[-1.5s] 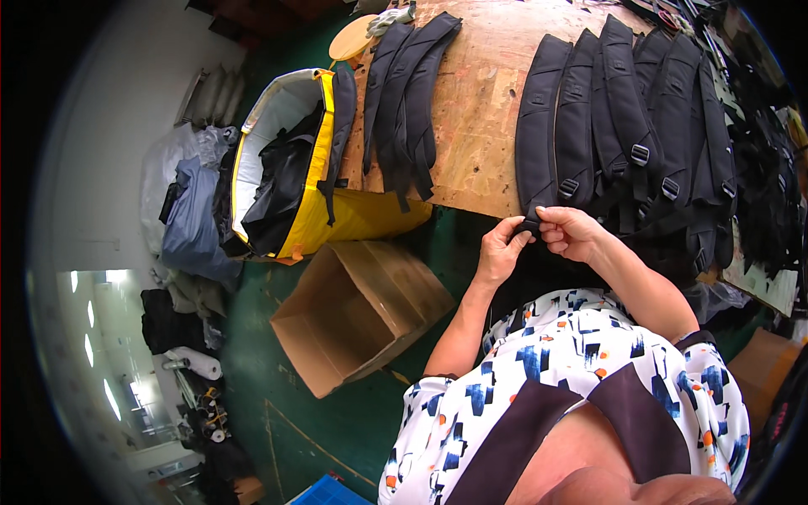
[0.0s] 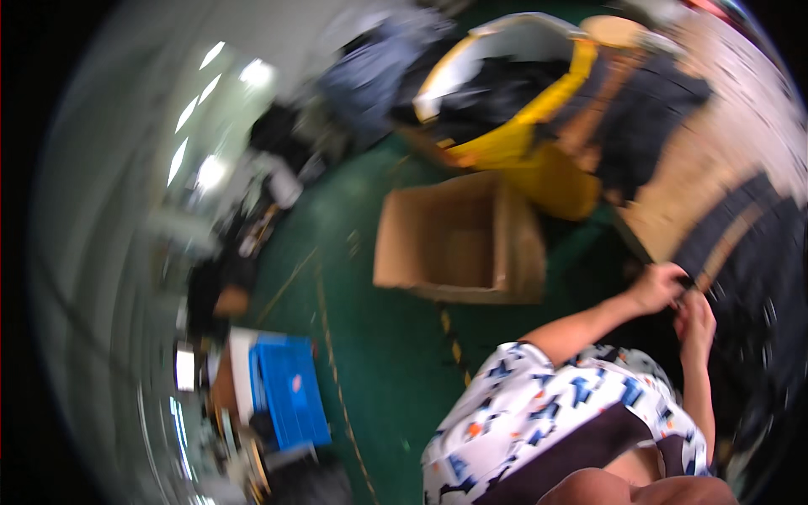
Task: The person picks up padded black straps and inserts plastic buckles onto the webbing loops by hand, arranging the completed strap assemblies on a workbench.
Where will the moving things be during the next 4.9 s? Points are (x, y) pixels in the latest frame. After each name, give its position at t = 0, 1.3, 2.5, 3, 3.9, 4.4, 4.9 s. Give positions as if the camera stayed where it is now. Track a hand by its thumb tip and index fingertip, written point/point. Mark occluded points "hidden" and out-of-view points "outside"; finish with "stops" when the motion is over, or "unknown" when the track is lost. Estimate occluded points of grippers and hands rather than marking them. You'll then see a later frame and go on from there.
black buckle with webbing: (683, 288) (682, 293) (685, 300) (685, 297) (685, 299) (681, 288) (680, 269)
left hand: (680, 283)/(686, 276) (678, 299)/(684, 287) (679, 308)/(683, 295) (682, 303)/(686, 294) (683, 303)/(686, 294) (678, 285)/(685, 282) (675, 269)/(682, 267)
right hand: (695, 291)/(685, 299) (693, 287)/(692, 293) (693, 306)/(697, 312) (693, 304)/(696, 309) (698, 297)/(701, 301) (690, 299)/(692, 297) (709, 270)/(725, 256)

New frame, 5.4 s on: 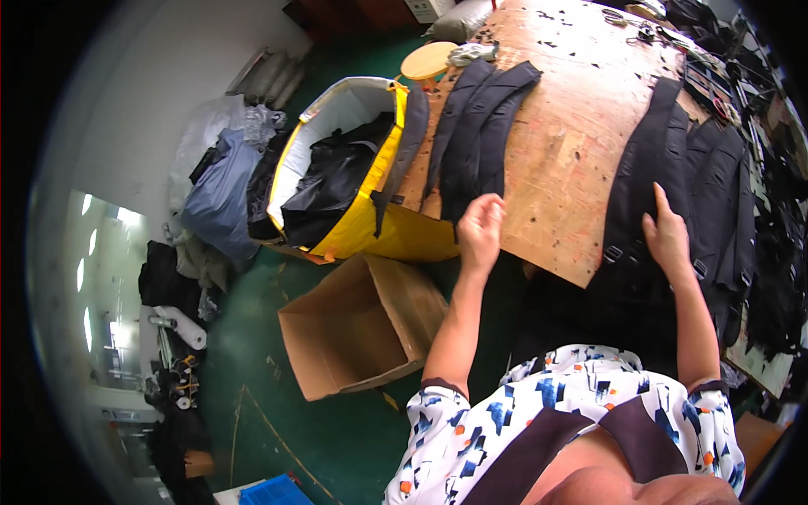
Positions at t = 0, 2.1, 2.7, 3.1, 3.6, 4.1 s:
padded black shoulder strap: (641, 167) (620, 175) stops
bunch of padded black straps: (487, 141) (579, 168) stops
bundle of black webbing with buckles: hidden (807, 273) (807, 273) outside hidden (696, 171)
left hand: (498, 204)/(500, 196) (531, 223)/(526, 209) (548, 247)/(546, 234) (549, 247)/(549, 235) (552, 236)/(552, 225) (645, 278)/(640, 221)
right hand: (650, 216)/(658, 183) (793, 287)/(792, 287) (784, 257)/(802, 269) (793, 259)/(794, 261) unknown

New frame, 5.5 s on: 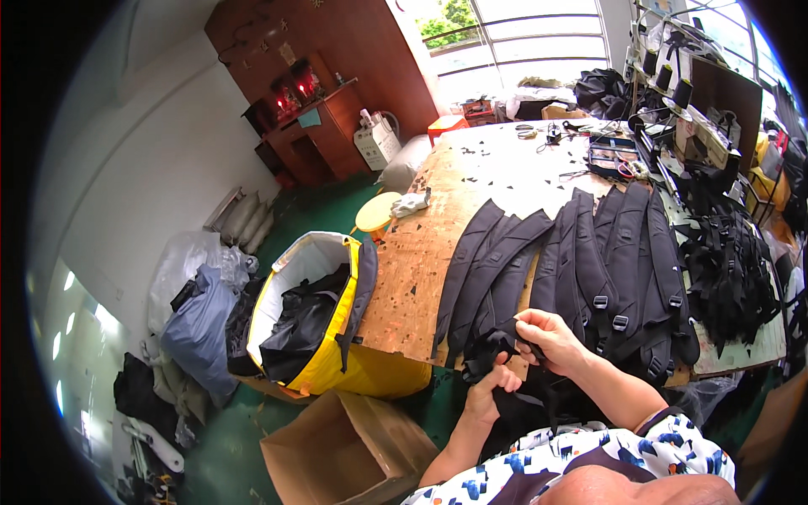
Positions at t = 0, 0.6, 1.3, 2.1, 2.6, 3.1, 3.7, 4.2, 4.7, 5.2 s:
padded black shoulder strap: (461, 263) (461, 263) (461, 263) (461, 263) (461, 263) (461, 263) (461, 263) (462, 276) (460, 281) (462, 285)
bundle of black webbing with buckles: (490, 353) (484, 373) (456, 365) (448, 362) (422, 365) (439, 379) (399, 396) (405, 386) (400, 383) (408, 373)
black buckle with webbing: hidden hidden (501, 357) (501, 355) (506, 363) (478, 369) (410, 379) (424, 376) (423, 375) (437, 373)
left hand: (487, 365)/(500, 356) (482, 361)/(504, 362) (478, 341)/(483, 341) (473, 339)/(476, 343) (438, 342)/(445, 350) (465, 372)/(467, 353) (417, 384)/(419, 380) (425, 378)/(424, 372) (426, 376)/(427, 371) (440, 374)/(441, 365)
right hand: (519, 320)/(514, 325) (501, 354)/(506, 353) (501, 368)/(507, 346) (497, 365)/(499, 343) (501, 372)/(505, 355) (483, 369)/(480, 359) (447, 344)/(447, 347) (442, 338)/(443, 348) (434, 348)/(440, 353) (441, 357)/(449, 361)

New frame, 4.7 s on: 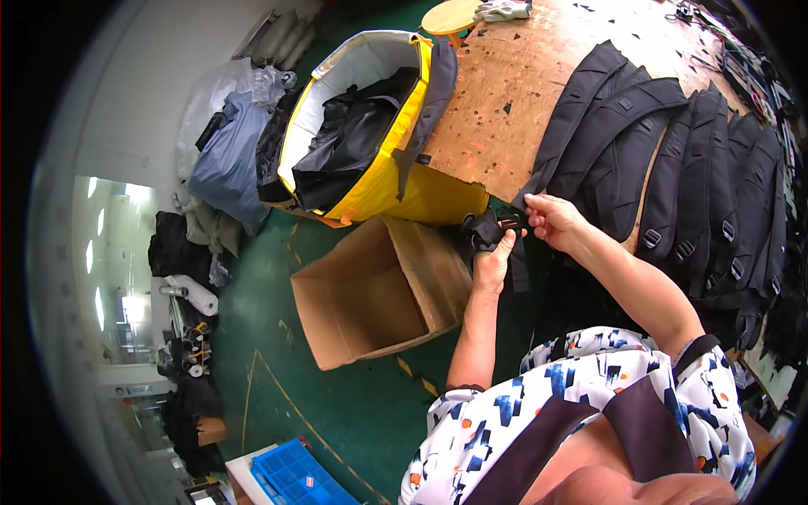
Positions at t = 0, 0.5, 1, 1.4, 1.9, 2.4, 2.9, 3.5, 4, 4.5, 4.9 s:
padded black shoulder strap: (567, 114) (575, 121) (577, 125) (573, 126) (580, 132) (581, 132) (582, 133) (581, 133) (582, 132) (577, 132) (590, 120)
bundle of black webbing with buckles: (484, 232) (501, 225) (509, 228) (517, 224) (525, 225) (535, 229) (542, 232) (536, 231) (535, 230) (526, 233) (527, 230)
black buckle with webbing: (509, 223) (531, 228) (542, 225) (550, 223) (562, 229) (570, 227) (576, 227) (574, 227) (567, 225) (558, 221) (559, 225)
left hand: (513, 226)/(514, 218) (534, 230)/(537, 217) (543, 231)/(550, 222) (549, 225)/(552, 210) (557, 224)/(558, 217) (570, 233)/(570, 227) (579, 237)/(572, 223) (574, 235)/(573, 227) (565, 228)/(566, 225) (552, 222)/(554, 215) (553, 231)/(552, 216)
right hand: (528, 190)/(533, 199) (541, 208)/(549, 217) (556, 217)/(561, 211) (557, 237)/(560, 229) (569, 223)/(576, 238) (578, 211)/(582, 220) (582, 212)/(587, 216) (584, 226)/(588, 226) (582, 234)/(582, 223) (579, 249)/(584, 247) (567, 171)/(583, 159)

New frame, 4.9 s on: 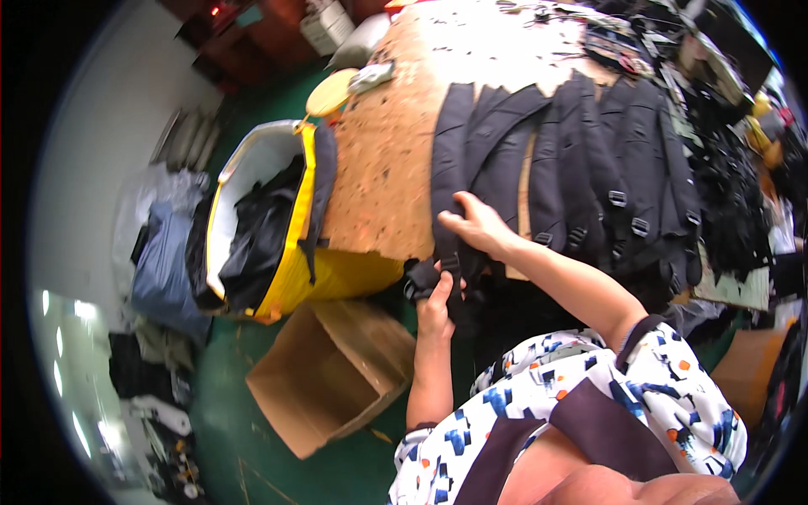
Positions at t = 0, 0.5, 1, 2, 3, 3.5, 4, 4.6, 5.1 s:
padded black shoulder strap: (448, 162) (576, 134) (588, 145) stops
padded black shoulder strap: (490, 131) (490, 131) (490, 131) (490, 131) (490, 131) (490, 131) (490, 131) (462, 164) (466, 162)
bundle of black webbing with buckles: (422, 279) (411, 286) (450, 291) (407, 299) (411, 298) (353, 330) (403, 312) (398, 320) (412, 298)
black buckle with webbing: (449, 264) (631, 230) (626, 219) (616, 199) stops
black buckle with webbing: hidden hidden hidden (511, 279) (479, 207) (497, 242) (439, 294) (422, 298) (430, 282)
left hand: (444, 272)/(441, 259) (432, 278)/(447, 270) (471, 305)/(488, 302) (408, 304)/(405, 292) (447, 277)/(449, 280) (373, 300)/(376, 287) (436, 298)/(430, 275) (424, 301)/(429, 295) (428, 280)/(436, 275)
right hand: (442, 215)/(458, 198) (594, 151)/(594, 105) (554, 210)/(537, 183) (518, 274)/(492, 269) (500, 202)/(465, 191) (500, 246)/(492, 239) (462, 299)/(465, 288) (441, 247)/(440, 240) (447, 255)/(444, 251)

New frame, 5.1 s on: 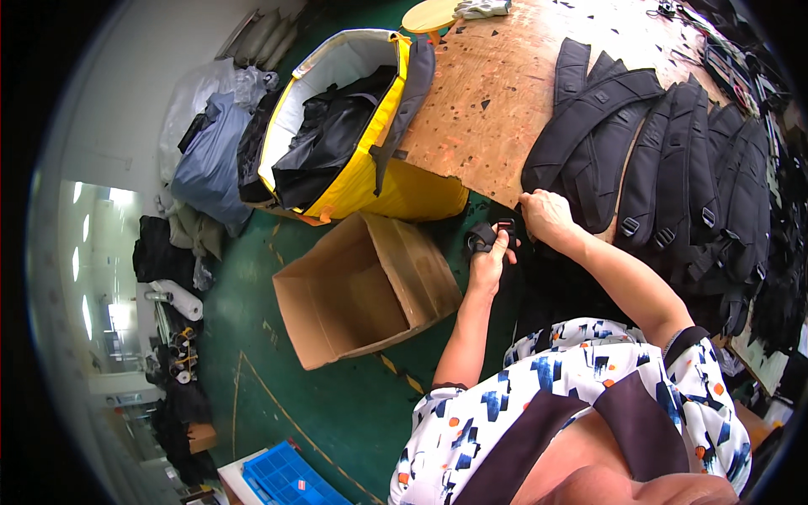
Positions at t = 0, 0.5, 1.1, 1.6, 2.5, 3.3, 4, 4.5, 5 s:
padded black shoulder strap: (576, 120) (579, 121) (590, 132) (596, 133) (611, 136) (615, 139) (615, 136) (605, 132) (641, 133)
bundle of black webbing with buckles: (481, 239) (499, 221) (507, 224) (513, 221) (533, 210) (549, 222) (543, 213) (530, 208) (534, 218)
black buckle with webbing: (505, 229) (528, 217) (549, 226) (548, 219) (576, 219) (587, 220) (580, 216) (567, 208) (626, 238)
left hand: (504, 226)/(511, 223) (529, 217)/(535, 217) (547, 233)/(546, 211) (551, 227)/(556, 213) (571, 219)/(569, 205) (591, 232)/(587, 216) (576, 217)/(583, 216) (561, 206)/(566, 198) (562, 215)/(571, 207)
right hand: (527, 206)/(524, 201) (540, 192)/(539, 193) (560, 214)/(559, 212) (565, 217)/(565, 212) (588, 213)/(591, 221) (597, 212)/(604, 217) (596, 221)/(598, 213) (588, 245)/(591, 244) (643, 166)/(660, 135)

